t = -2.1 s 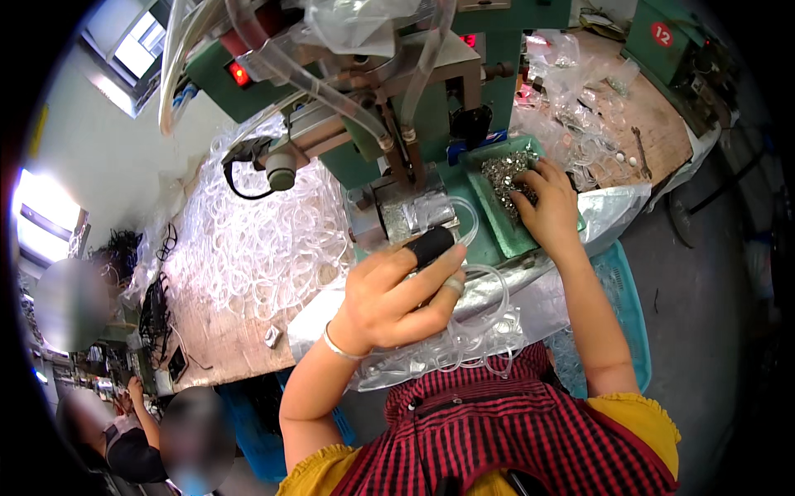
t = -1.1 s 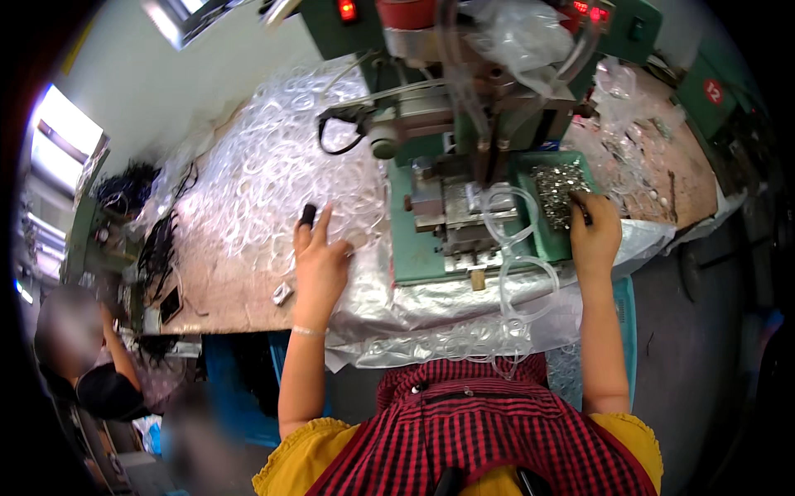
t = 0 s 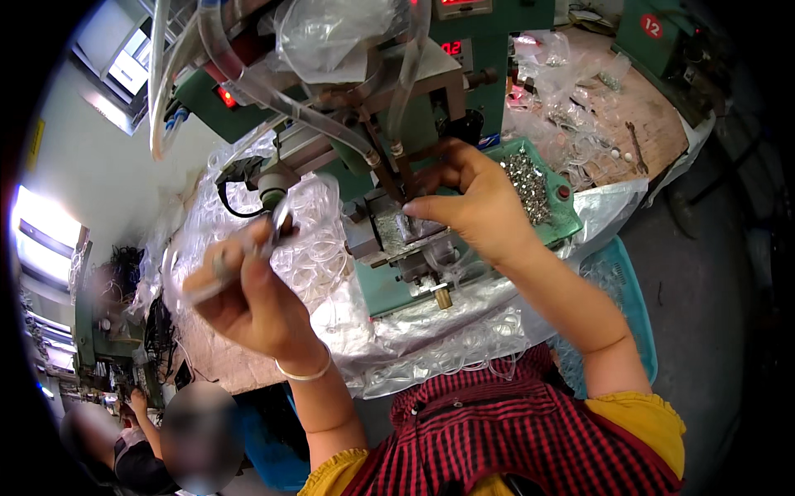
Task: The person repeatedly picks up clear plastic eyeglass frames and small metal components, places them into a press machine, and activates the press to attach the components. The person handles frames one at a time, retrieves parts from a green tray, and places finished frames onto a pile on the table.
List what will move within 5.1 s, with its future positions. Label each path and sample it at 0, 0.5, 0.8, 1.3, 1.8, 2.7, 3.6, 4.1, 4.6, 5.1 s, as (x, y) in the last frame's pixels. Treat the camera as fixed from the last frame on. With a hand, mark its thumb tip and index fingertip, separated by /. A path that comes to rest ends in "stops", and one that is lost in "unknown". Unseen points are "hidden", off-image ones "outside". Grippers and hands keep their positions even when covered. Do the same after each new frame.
clear plastic eyeglass frame: (263, 246) (461, 263) (469, 259) (453, 269) (453, 269) hidden hidden hidden hidden hidden
clear plastic eyeglass frame: hidden hidden hidden hidden hidden (338, 262) (454, 270) (454, 270) (454, 270) hidden
left hand: (251, 260)/(228, 255) (450, 277)/(444, 291) (450, 291)/(446, 289) (321, 299)/(328, 290) (259, 280)/(270, 296) (341, 254)/(336, 256) (221, 296)/(210, 290) (258, 244)/(239, 246) (281, 209)/(274, 216) (259, 263)/(259, 264)
right hand: (413, 214)/(413, 155) (515, 201)/(518, 189) (527, 182)/(527, 174) (496, 172)/(495, 162) (552, 228)/(553, 218) (442, 223)/(431, 174) (519, 186)/(517, 177) (557, 214)/(559, 204) (433, 201)/(432, 168) (422, 219)/(423, 168)

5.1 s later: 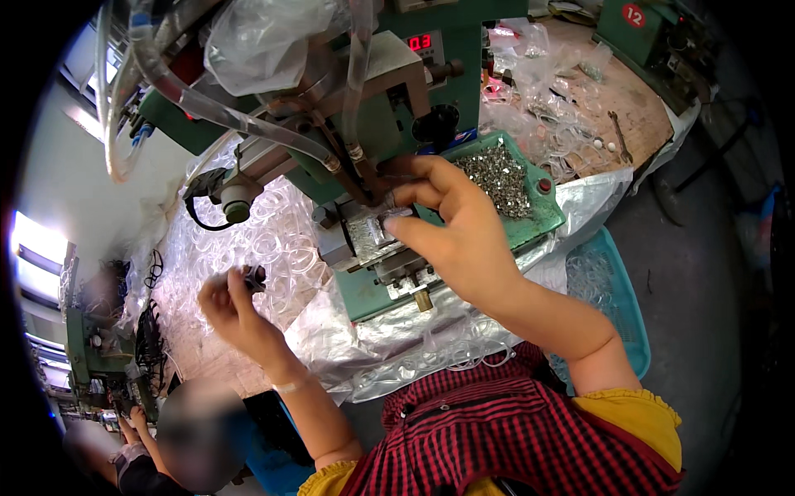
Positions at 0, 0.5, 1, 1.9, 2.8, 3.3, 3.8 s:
clear plastic eyeglass frame: (236, 267) (427, 272) (428, 275) (428, 275) hidden hidden hidden
clear plastic eyeglass frame: hidden hidden hidden (247, 260) (417, 302) (435, 266) (433, 265)
left hand: (234, 275)/(235, 276) (417, 288)/(409, 301) (241, 296)/(234, 292) (258, 274)/(246, 261) (394, 292)/(426, 293) (409, 281)/(439, 288) (283, 238)/(280, 236)
right hand: (393, 223)/(392, 169) (487, 182)/(490, 172) (533, 186)/(533, 179) (458, 198)/(452, 182) (456, 201)/(444, 171) (476, 181)/(475, 169) (481, 177)/(477, 166)

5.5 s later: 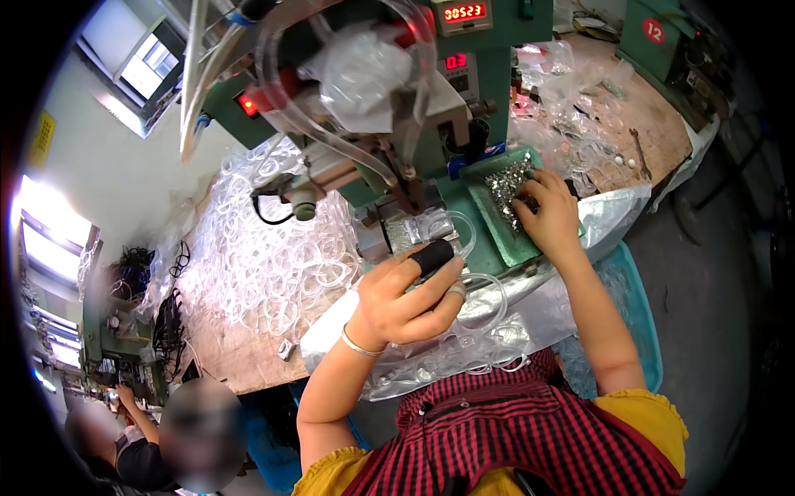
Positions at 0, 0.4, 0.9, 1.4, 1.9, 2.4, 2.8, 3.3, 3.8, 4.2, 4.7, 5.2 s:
clear plastic eyeglass frame: hidden hidden hidden (277, 245) (275, 211) (460, 271) (454, 274) (454, 274) (454, 274) (454, 274) hidden hidden
clear plastic eyeglass frame: hidden hidden hidden hidden hidden hidden hidden hidden (290, 247) (290, 274) (453, 268) (457, 275)
left hand: (448, 284)/(450, 292) (271, 273)/(258, 263) (309, 206)/(305, 195) (281, 253)/(281, 252) (254, 243)/(248, 233) (454, 281)/(450, 292) (267, 326)/(253, 319) (300, 251)/(300, 243) (296, 253)/(295, 254) (279, 280)/(270, 273) (446, 281)/(439, 293) (407, 331)/(404, 330)
right hand: (523, 202)/(526, 193) (525, 199)/(525, 187) (541, 212)/(541, 201) (448, 209)/(445, 177) (424, 217)/(423, 169) (524, 203)/(526, 192) (550, 193)/(546, 185) (556, 219)/(556, 209) (446, 207)/(444, 175) (434, 217)/(434, 168) (513, 210)/(514, 190) (513, 189)/(512, 179)

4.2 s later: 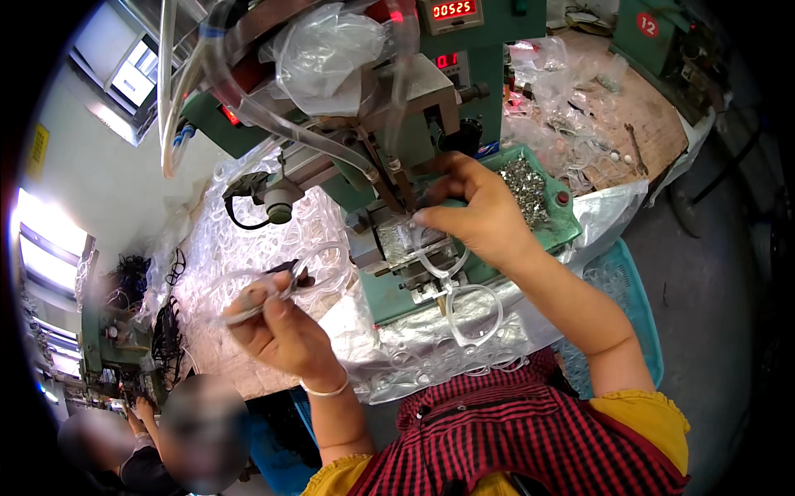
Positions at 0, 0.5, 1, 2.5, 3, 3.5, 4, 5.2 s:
clear plastic eyeglass frame: (281, 285) (445, 273) (449, 280) (449, 280) hidden hidden hidden hidden
clear plastic eyeglass frame: hidden hidden hidden (271, 281) (453, 274) (447, 278) (447, 278) hidden
left hand: (269, 291)/(260, 285) (438, 287)/(431, 300) (401, 338)/(398, 338) (257, 293)/(243, 283) (438, 291)/(435, 302) (376, 336)/(372, 331) (314, 250)/(303, 259) (278, 274)/(276, 274)
right hand: (423, 221)/(423, 171) (505, 209)/(506, 189) (505, 187)/(503, 178) (421, 216)/(416, 173) (512, 201)/(514, 186) (521, 195)/(524, 189) (504, 196)/(503, 186) (411, 213)/(415, 171)

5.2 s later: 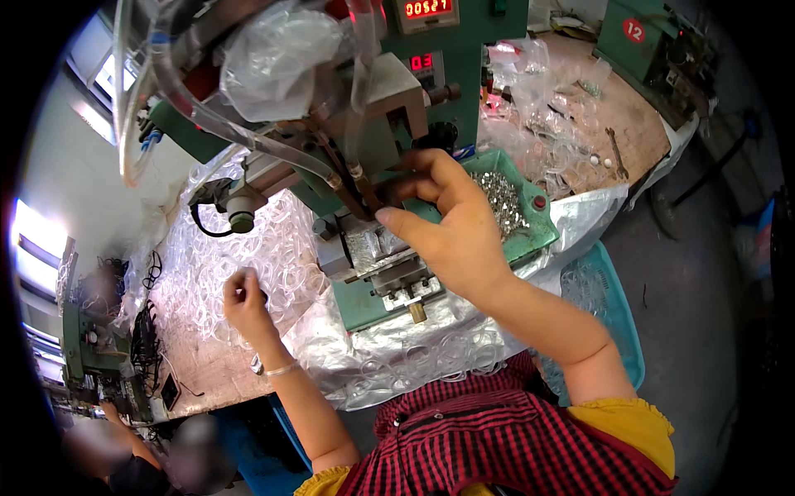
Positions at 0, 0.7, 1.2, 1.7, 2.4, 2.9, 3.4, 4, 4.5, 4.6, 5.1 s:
clear plastic eyeglass frame: hidden (281, 247) (238, 223) (421, 283) (418, 289) (418, 289) (418, 289) hidden hidden hidden hidden
clear plastic eyeglass frame: hidden hidden hidden hidden hidden hidden hidden (469, 388) (242, 234) (242, 227) (428, 282)
left hand: (250, 278)/(249, 278) (259, 272)/(251, 256) (224, 252)/(204, 229) (411, 302)/(408, 314) (260, 326)/(249, 322) (242, 226)/(245, 219) (255, 264)/(254, 256) (432, 386)/(440, 376) (222, 270)/(204, 244) (221, 250)/(205, 228) (418, 298)/(416, 309)
right hand: (384, 219)/(390, 175) (412, 222)/(408, 207) (383, 230)/(398, 182) (497, 193)/(500, 159) (523, 192)/(519, 189) (501, 197)/(500, 190) (461, 202)/(456, 188) (436, 213)/(431, 200) (378, 230)/(391, 182) (379, 230)/(393, 181) (503, 193)/(501, 171)

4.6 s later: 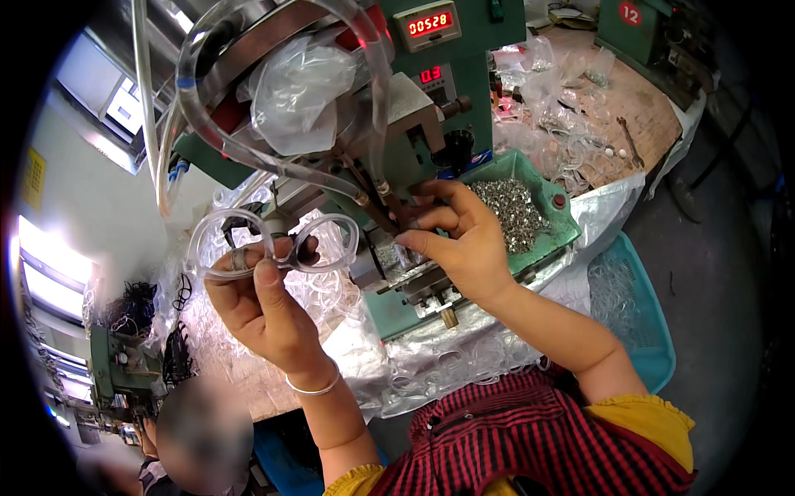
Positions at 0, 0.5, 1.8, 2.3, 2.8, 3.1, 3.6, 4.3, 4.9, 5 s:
clear plastic eyeglass frame: (278, 244) (457, 285) (453, 291) (453, 291) hidden hidden hidden hidden hidden hidden
clear plastic eyeglass frame: hidden hidden hidden (282, 275) (293, 241) (292, 244) (453, 295) stops
small metal hinge: hidden hidden hidden hidden hidden hidden hidden hidden (496, 267) (480, 256)
left hand: (261, 266)/(244, 247) (448, 301)/(447, 311) (295, 295)/(291, 287) (288, 284)/(282, 278) (280, 257)/(259, 246) (294, 263)/(274, 254) (447, 296)/(442, 304) (272, 344)/(264, 332) (308, 283)/(310, 273) (291, 275)/(294, 270)
right hand: (408, 239)/(417, 192) (523, 194)/(519, 173) (504, 179)/(502, 169) (433, 224)/(428, 190) (412, 236)/(416, 194) (413, 241)/(415, 190) (556, 205)/(560, 191) (553, 264)/(553, 253) (506, 269)/(508, 227) (492, 257)/(495, 208)

